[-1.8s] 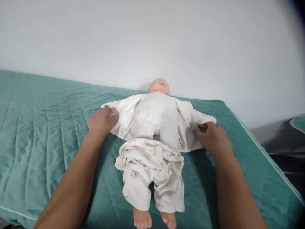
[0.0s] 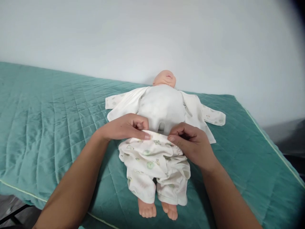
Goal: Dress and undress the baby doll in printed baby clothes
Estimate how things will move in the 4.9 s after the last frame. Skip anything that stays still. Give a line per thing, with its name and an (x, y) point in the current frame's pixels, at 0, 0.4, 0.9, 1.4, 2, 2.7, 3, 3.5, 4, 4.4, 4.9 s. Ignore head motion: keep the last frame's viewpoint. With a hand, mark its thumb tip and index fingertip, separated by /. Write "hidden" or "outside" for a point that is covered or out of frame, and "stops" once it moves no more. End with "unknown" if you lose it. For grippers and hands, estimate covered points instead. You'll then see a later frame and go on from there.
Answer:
white printed baby pants: (156, 164) (158, 155) (156, 151) (156, 153) (156, 152) (156, 150) (157, 148) (157, 151) (157, 153) stops
left hand: (153, 138)/(143, 136) (146, 111)/(138, 116) (140, 105)/(134, 111) (142, 118)/(139, 117) (141, 114)/(140, 112) (143, 117)/(147, 111) (146, 112)/(149, 107) (146, 116)/(151, 108) (138, 109)/(139, 105) (150, 114)/(148, 111) (151, 109)/(146, 110)
right hand: (166, 135)/(172, 139) (182, 121)/(183, 125) (184, 117)/(189, 113) (177, 118)/(183, 121) (180, 127)/(181, 123) (177, 125)/(181, 117) (177, 120)/(183, 115) (179, 119)/(181, 119) (186, 121)/(185, 119) (180, 118)/(186, 114) (176, 119)/(181, 124)

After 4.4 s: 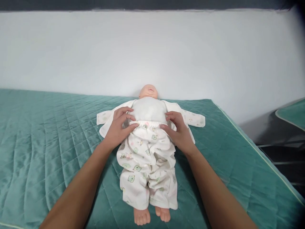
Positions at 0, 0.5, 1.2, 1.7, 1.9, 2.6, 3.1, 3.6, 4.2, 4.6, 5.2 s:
white printed baby pants: (148, 161) (148, 161) (148, 155) (148, 154) (149, 154) (149, 152) stops
left hand: (137, 124)/(135, 121) (137, 119)/(133, 121) (138, 110)/(132, 113) (136, 113)/(134, 113) (134, 114)/(133, 115) (130, 116)/(130, 119) (129, 118)/(130, 120) (130, 118)/(129, 123) (131, 119)/(131, 123) (128, 125)/(133, 124) (128, 124)/(133, 123)
right hand: (163, 124)/(167, 121) (159, 126)/(164, 129) (156, 115)/(161, 119) (160, 109)/(163, 115) (163, 109)/(170, 116) (164, 117)/(168, 119) (174, 113)/(178, 116) (166, 127)/(168, 125) (165, 122)/(165, 122) (164, 126)/(165, 123) (167, 122)/(167, 120)

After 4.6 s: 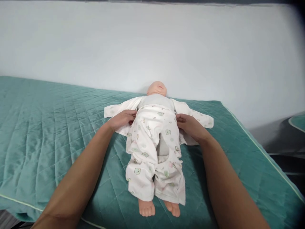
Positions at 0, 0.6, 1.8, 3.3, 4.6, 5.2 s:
left hand: (136, 120)/(141, 120) (135, 120)/(140, 119) (145, 111)/(148, 108) (147, 113)/(149, 109) unknown
right hand: (172, 124)/(173, 121) (175, 121)/(174, 119) (173, 113)/(169, 110) (167, 117)/(166, 116) (173, 115)/(170, 116) (168, 111)/(168, 110)

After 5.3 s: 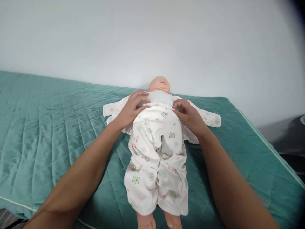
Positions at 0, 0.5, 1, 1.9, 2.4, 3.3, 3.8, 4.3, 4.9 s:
white printed baby pants: (157, 155) (157, 151) (157, 149) (156, 146) (154, 148) (150, 147) stops
left hand: (149, 105)/(150, 104) (151, 98)/(146, 100) (154, 96)/(148, 100) (143, 99)/(146, 98) (134, 141)/(128, 150) (124, 142)/(122, 140) (131, 149)/(129, 153) (130, 146)/(126, 153) (132, 146)/(129, 147)
right hand: (172, 110)/(173, 109) (169, 103)/(173, 107) (166, 97)/(170, 102) (170, 100)/(168, 97) (164, 154)/(162, 142) (157, 137)/(157, 133) (153, 127)/(153, 129) (162, 128)/(161, 115) (161, 114)/(157, 116)

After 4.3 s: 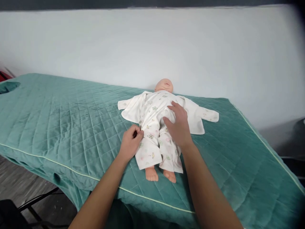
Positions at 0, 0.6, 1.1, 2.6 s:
white printed baby pants: (159, 130) (159, 131) (160, 129) (162, 136)
left hand: (142, 131)/(139, 135) (145, 129)/(142, 131) (139, 131)/(135, 132) (137, 173)/(142, 167)
right hand: (167, 117)/(167, 108) (167, 106)/(164, 109) (166, 125)/(163, 120) (184, 178)/(177, 169)

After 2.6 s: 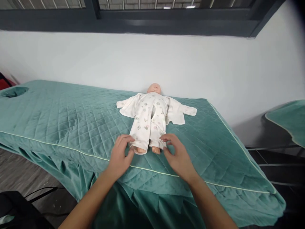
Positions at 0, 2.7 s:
left hand: (132, 146)/(136, 142) (141, 126)/(145, 122)
right hand: (164, 147)/(159, 140) (169, 119)/(167, 119)

